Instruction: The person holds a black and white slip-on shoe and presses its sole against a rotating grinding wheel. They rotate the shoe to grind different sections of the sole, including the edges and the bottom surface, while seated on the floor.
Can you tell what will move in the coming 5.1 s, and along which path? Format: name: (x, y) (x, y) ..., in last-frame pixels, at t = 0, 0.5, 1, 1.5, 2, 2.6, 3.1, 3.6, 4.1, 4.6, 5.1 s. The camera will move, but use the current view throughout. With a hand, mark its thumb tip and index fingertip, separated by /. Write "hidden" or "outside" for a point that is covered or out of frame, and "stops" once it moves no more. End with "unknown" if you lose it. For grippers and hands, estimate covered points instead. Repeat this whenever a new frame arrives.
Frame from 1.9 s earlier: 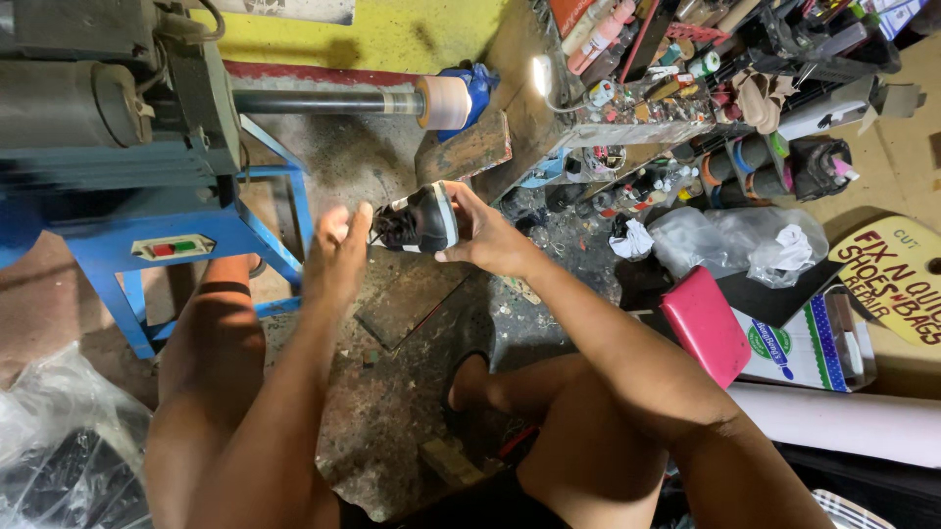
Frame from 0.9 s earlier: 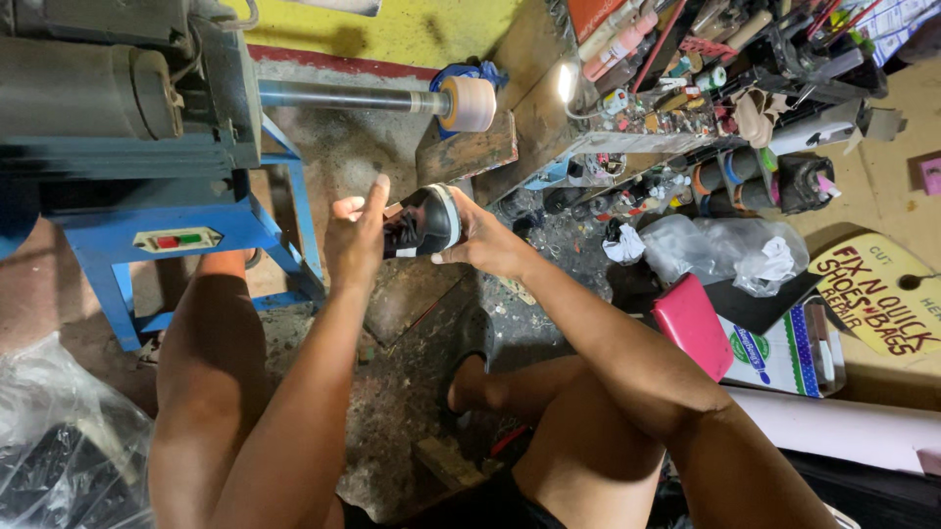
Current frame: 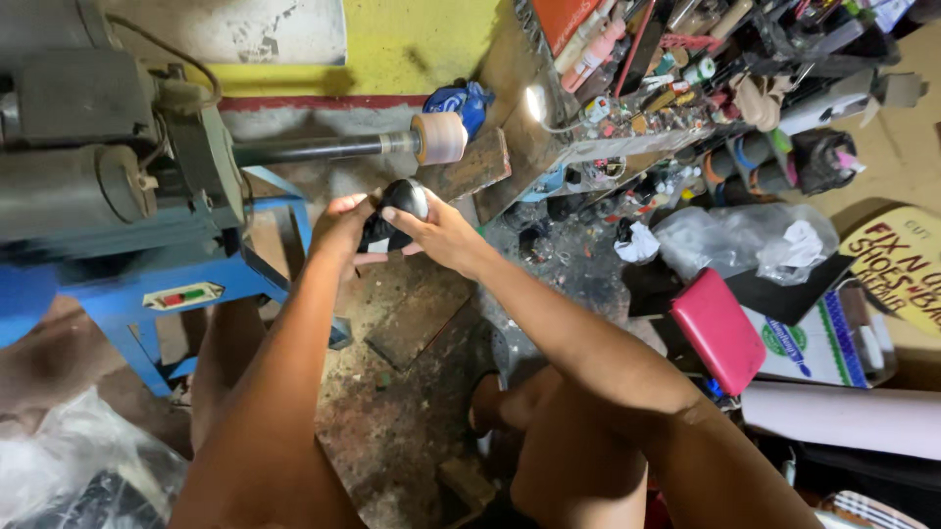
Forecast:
black and white shoe: (394, 217) (395, 210) (396, 203) (396, 203) (397, 203) (396, 204) (398, 204) (396, 202) (398, 196) (400, 193) (402, 204)
right hand: (388, 211)/(388, 197) (387, 198)/(399, 181) (385, 187)/(401, 175) (386, 184)/(408, 173) (391, 191)/(408, 170) (386, 183)/(403, 178) (387, 184)/(410, 176) (390, 191)/(405, 171) (396, 195)/(406, 169) (400, 197)/(406, 169) (425, 183)/(405, 178)

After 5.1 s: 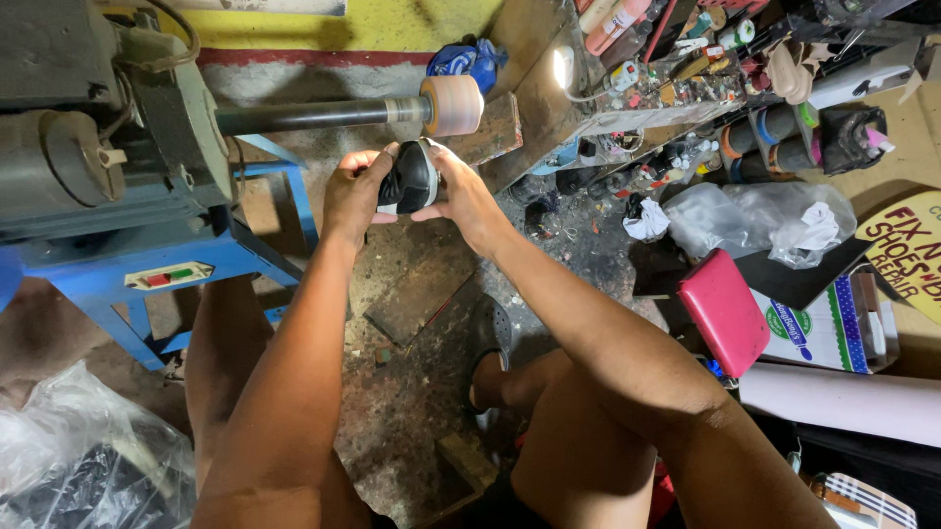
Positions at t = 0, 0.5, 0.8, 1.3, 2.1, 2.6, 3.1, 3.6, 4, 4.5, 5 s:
black and white shoe: (409, 178) (407, 182) (405, 184) (404, 180) (407, 173) (406, 167) (384, 150) (388, 153) stops
left hand: (393, 146)/(388, 161) (388, 148)/(395, 175) (385, 146)/(394, 170) (386, 140)/(392, 169) (392, 139)/(390, 161) (394, 137)/(382, 143) (352, 113)/(283, 121) (365, 114)/(391, 122) (380, 108)/(408, 116) (380, 111)/(411, 118) (378, 111)/(403, 115)
right hand: (436, 155)/(412, 148) (414, 158)/(406, 141) (415, 151)/(404, 142) (414, 147)/(402, 143) (421, 160)/(411, 140) (420, 161)/(414, 134) (408, 156)/(400, 151) (390, 164)/(394, 155) (396, 151)/(406, 155) (393, 144)/(415, 158) (395, 153)/(417, 148)

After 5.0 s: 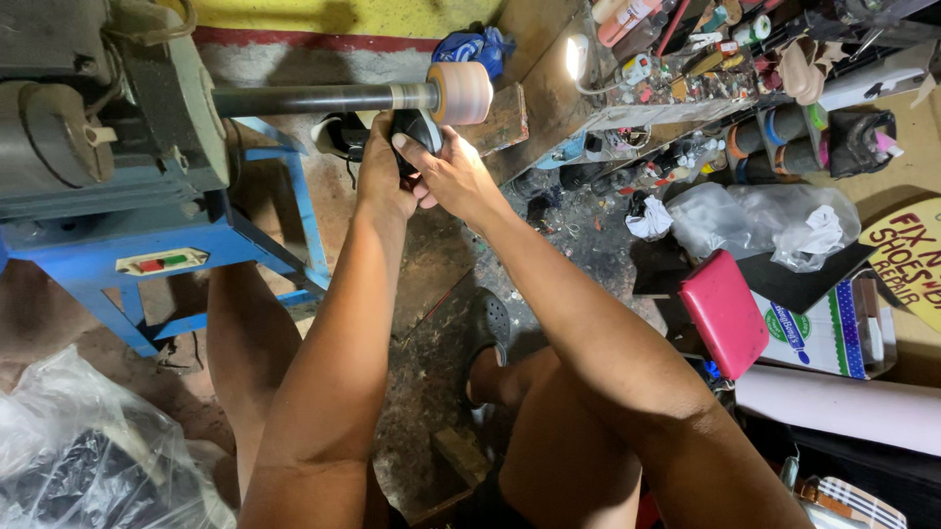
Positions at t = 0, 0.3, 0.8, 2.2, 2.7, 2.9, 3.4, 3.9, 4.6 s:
left hand: (380, 97)/(407, 102) (381, 97)/(410, 113) (380, 103)/(407, 125) (379, 101)/(405, 113) (387, 115)/(413, 129) (389, 118)/(413, 131) (384, 127)/(407, 131) (389, 126)/(383, 121) (375, 107)/(405, 115)
right hand: (397, 141)/(420, 137) (399, 146)/(413, 137) (403, 156)/(418, 131) (409, 148)/(415, 132) (417, 156)/(418, 145) (419, 160)/(421, 148) (436, 161)/(419, 154) (450, 155)/(422, 155) (405, 149)/(408, 136)

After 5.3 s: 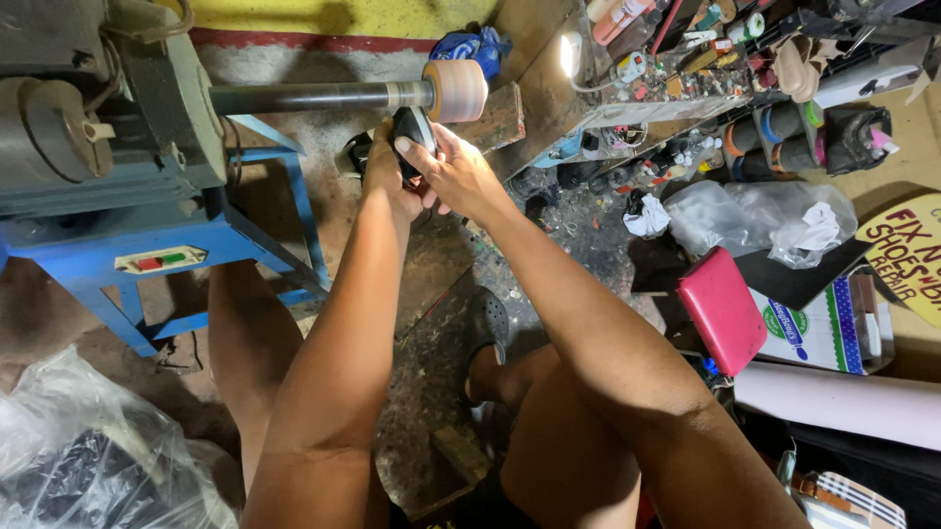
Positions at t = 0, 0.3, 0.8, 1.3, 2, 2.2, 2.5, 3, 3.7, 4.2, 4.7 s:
left hand: (378, 110)/(421, 120) (381, 108)/(424, 118) (383, 98)/(422, 109) (380, 105)/(417, 114) (381, 105)/(411, 116) (381, 107)/(411, 118) (375, 102)/(409, 112) (381, 109)/(410, 116) (388, 121)/(411, 125) (390, 131)/(413, 129) (392, 119)/(410, 124)
right hand: (400, 142)/(410, 132) (405, 136)/(414, 139) (404, 133)/(419, 130) (403, 142)/(418, 130) (412, 160)/(429, 127) (413, 144)/(417, 137) (409, 138)/(418, 133) (414, 146)/(421, 135) (423, 160)/(424, 144) (431, 170)/(428, 150) (441, 160)/(421, 149)

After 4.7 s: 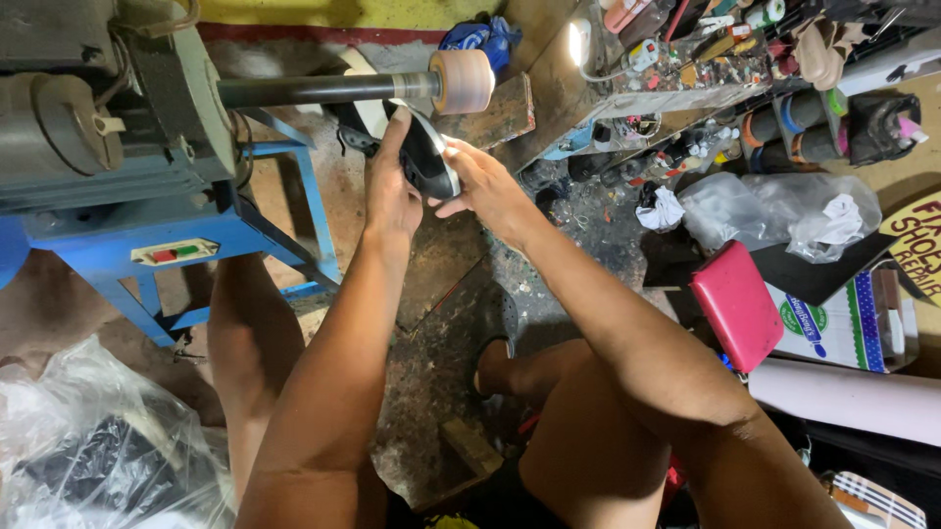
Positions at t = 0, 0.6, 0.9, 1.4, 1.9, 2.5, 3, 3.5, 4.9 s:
black and white shoe: (409, 132) (399, 124) (403, 123) (403, 125) (406, 125) (413, 129) (398, 147) (396, 165) (405, 124)
left hand: (398, 109)/(416, 115) (381, 86)/(409, 102) (383, 87)/(411, 98) (385, 83)/(417, 91) (391, 84)/(418, 106) (398, 101)/(422, 110) (393, 127)/(413, 126) (410, 147)/(419, 141) (385, 78)/(416, 86)
right hand: (447, 151)/(428, 140) (404, 136)/(414, 127) (406, 128)/(422, 123) (407, 125)/(443, 121) (409, 133)/(426, 123) (421, 154)/(430, 131) (448, 164)/(433, 157) (454, 192)/(437, 181) (409, 128)/(431, 119)

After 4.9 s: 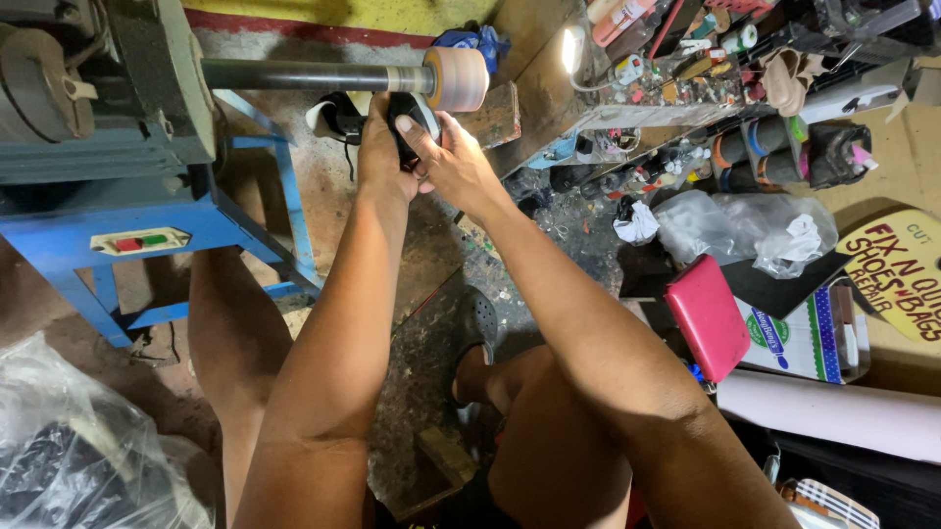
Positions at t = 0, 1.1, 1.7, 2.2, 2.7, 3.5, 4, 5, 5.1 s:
left hand: (376, 73)/(407, 83) (387, 90)/(415, 113) (395, 102)/(412, 111) (388, 84)/(404, 89) (391, 90)/(409, 96) (399, 105)/(413, 108) (394, 109)/(411, 111) (384, 74)/(405, 86) (388, 74)/(406, 85)
right hand: (399, 122)/(420, 117) (416, 146)/(417, 124) (410, 160)/(407, 157) (405, 144)/(409, 149) (408, 144)/(414, 149) (414, 159)/(415, 149) (438, 141)/(418, 150) (408, 123)/(417, 126) (409, 123)/(427, 123)

